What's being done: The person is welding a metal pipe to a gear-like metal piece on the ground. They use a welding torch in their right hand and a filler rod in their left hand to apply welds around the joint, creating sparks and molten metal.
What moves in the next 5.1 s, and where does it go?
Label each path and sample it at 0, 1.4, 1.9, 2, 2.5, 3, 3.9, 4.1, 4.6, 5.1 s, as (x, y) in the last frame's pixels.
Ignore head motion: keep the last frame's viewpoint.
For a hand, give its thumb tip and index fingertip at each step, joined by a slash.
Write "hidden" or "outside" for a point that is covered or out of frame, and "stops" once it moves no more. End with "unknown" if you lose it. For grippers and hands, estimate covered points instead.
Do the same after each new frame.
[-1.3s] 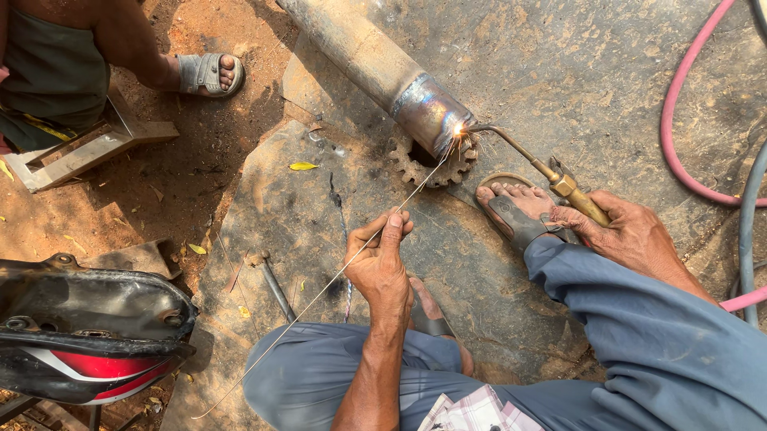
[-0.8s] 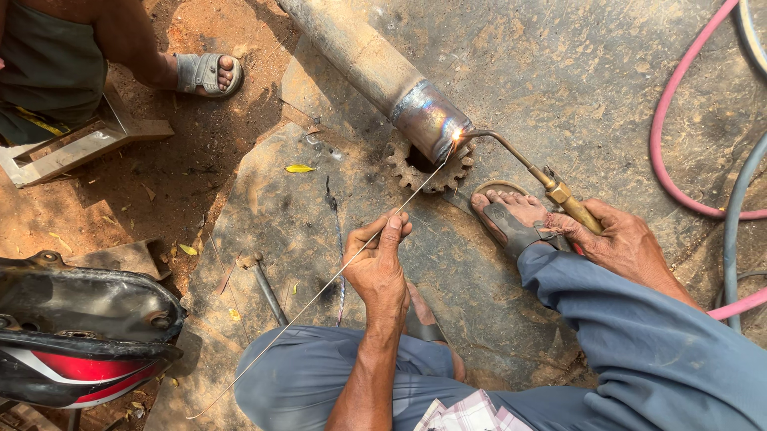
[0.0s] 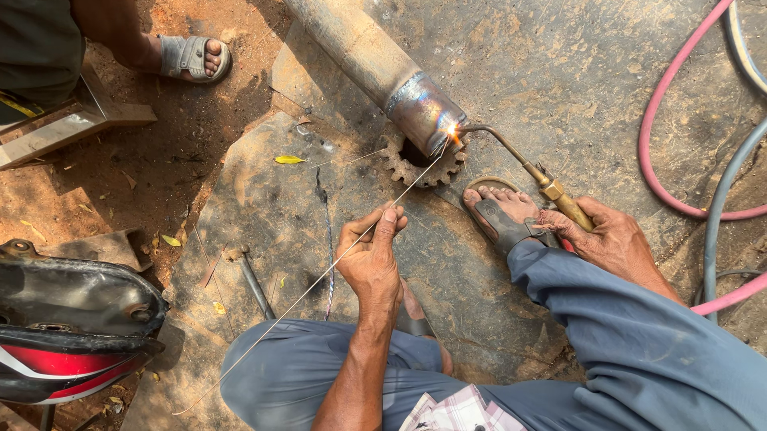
right hand: (545, 220)/(560, 236) (545, 222)/(562, 234) (545, 224)/(561, 234) (545, 224)/(559, 231) (546, 224)/(558, 225) (545, 225)/(557, 220) (546, 225)/(560, 227) stops

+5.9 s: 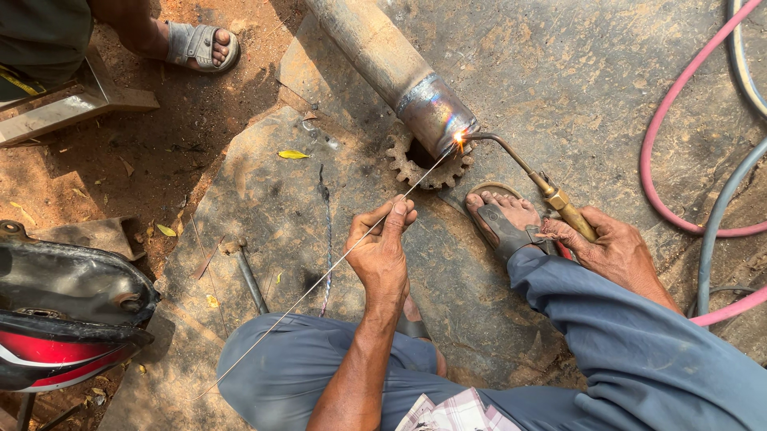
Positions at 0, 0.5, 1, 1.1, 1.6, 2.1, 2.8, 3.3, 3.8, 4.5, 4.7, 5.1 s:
brass gas welding torch: (556, 200) (557, 198) (557, 198) (557, 199) (556, 198) (641, 175) (653, 182) (655, 185) (589, 200) (548, 209) (547, 210) (538, 211)
thin filler rod: (332, 268) (332, 267) (329, 269) (328, 269) (322, 266) (324, 173) (327, 32) (308, 41) (309, 131) (311, 279) (278, 319) (298, 300)
metal pipe with welded end cap: (385, 62) (385, 62) (385, 62) (385, 62) (385, 62) (385, 62) (380, 39) (367, 60) (370, 80) stops
left hand: (400, 209)/(392, 205) (398, 207)/(392, 204) (393, 208)/(386, 203) (392, 208)/(384, 204) (384, 208)/(376, 205) (324, 204)/(319, 190) outside outside/(344, 22) (331, 6)/(318, 58) (317, 261)/(309, 248) (343, 265)/(335, 256) (358, 251)/(352, 243)
right hand: (548, 230)/(560, 229) (549, 228)/(561, 227) (547, 228)/(565, 234) (550, 230)/(560, 231) (551, 230)/(557, 222) (609, 201)/(619, 197) (621, 207)/(623, 206) (619, 208)/(626, 212) (576, 240)/(573, 232) (544, 252)/(561, 248) (545, 243)/(558, 237) (537, 243)/(545, 232)

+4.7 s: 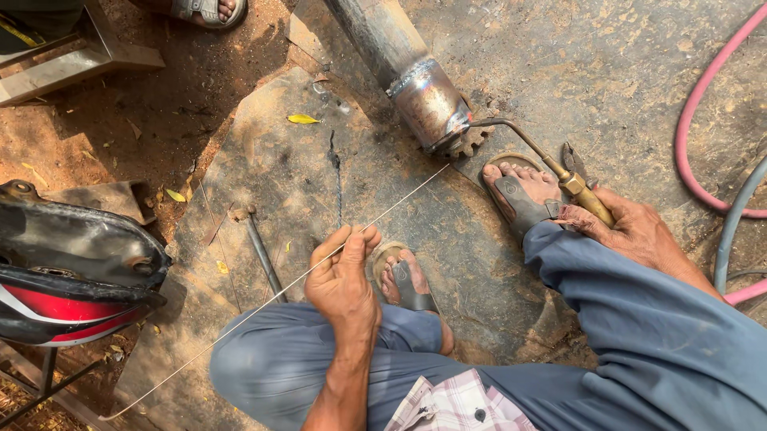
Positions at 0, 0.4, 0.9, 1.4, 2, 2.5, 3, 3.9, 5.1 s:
thin filler rod: (288, 287) (307, 269) (313, 259) (311, 257) (315, 258) (317, 259) (318, 259) (316, 264) (321, 268)
left hand: (355, 236)/(346, 226) (370, 221)/(364, 213) (370, 213)/(366, 209) (371, 207)/(369, 203) (375, 210)/(370, 206) (372, 212)/(369, 207) (375, 214)/(369, 208) (380, 213)/(375, 207) (386, 215)/(379, 212)
right hand: (567, 219)/(580, 214) (558, 219)/(567, 207) (557, 218)/(565, 214) (561, 215)/(571, 212) (557, 216)/(569, 211) (557, 216)/(563, 205) (554, 215)/(561, 203) unknown

